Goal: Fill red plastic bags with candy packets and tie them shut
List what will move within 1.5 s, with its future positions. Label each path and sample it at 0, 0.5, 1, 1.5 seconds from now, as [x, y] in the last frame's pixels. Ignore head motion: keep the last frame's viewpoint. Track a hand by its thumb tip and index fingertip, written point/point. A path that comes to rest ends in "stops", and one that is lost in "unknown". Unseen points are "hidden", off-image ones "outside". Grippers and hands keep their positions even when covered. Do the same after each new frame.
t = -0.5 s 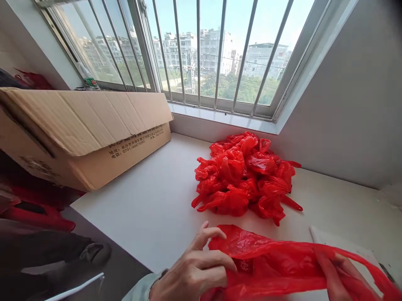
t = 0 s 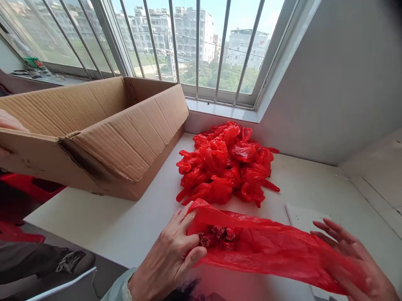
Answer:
red plastic bag with candy packets: [251, 244] [236, 237] [232, 247] [223, 246]
left hand: [205, 250]/[197, 260] [196, 239]/[218, 228] [190, 247]/[215, 213] [179, 251]/[202, 210]
right hand: [325, 255]/[325, 226] [257, 252]/[246, 246] [252, 255]/[242, 249] [246, 251]/[232, 236]

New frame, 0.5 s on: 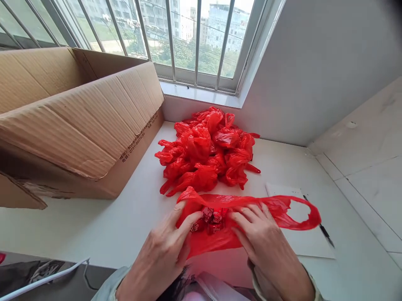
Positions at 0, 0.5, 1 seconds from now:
red plastic bag with candy packets: [220, 222] [217, 232] [208, 232]
left hand: [180, 231]/[202, 216] [174, 240]/[198, 203] [163, 246]/[184, 202]
right hand: [240, 232]/[230, 228] [236, 235]/[227, 231] [231, 232]/[217, 221]

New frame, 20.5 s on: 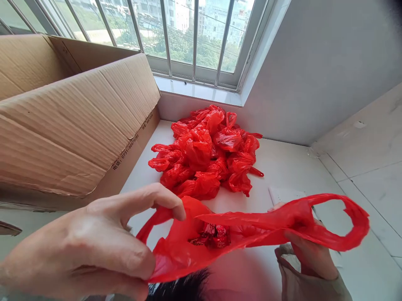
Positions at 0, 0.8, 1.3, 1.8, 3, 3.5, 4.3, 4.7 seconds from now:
red plastic bag with candy packets: [217, 234] [231, 252] [233, 235] [218, 239] [216, 252] [227, 224] [229, 201] [229, 201]
black pen: hidden [327, 224] [327, 224] [327, 224] [327, 224] [327, 224] [323, 213] [378, 205]
white notebook: [290, 199] [290, 199] [290, 199] [290, 199] [290, 199] [290, 199] [290, 199] [315, 209]
right hand: [280, 225]/[281, 223] [290, 244]/[280, 227] [253, 235]/[251, 220] [261, 235]/[230, 209] [236, 230]/[225, 220] [265, 217]/[263, 233] [326, 228]/[329, 233] [351, 210]/[353, 210]

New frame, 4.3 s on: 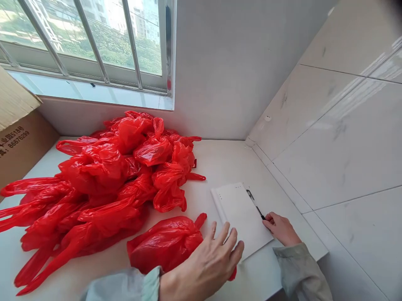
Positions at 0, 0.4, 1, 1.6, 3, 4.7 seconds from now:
red plastic bag with candy packets: [165, 244] [165, 244] [165, 244] [165, 244] [165, 244] [157, 273]
black pen: [258, 209] [283, 195] [234, 202] [230, 207] [233, 209] [246, 212]
white notebook: [242, 219] [240, 228] [223, 231] [229, 238] stops
left hand: [235, 261]/[241, 244] [227, 277]/[230, 241] [206, 256]/[206, 259] [216, 256]/[215, 261] [217, 266]/[219, 263] [164, 254]/[170, 260]
right hand: [264, 222]/[267, 225] [271, 203]/[274, 201] [213, 204]/[218, 210] [212, 208]/[215, 214] [214, 210]/[220, 219] [248, 215]/[258, 225]

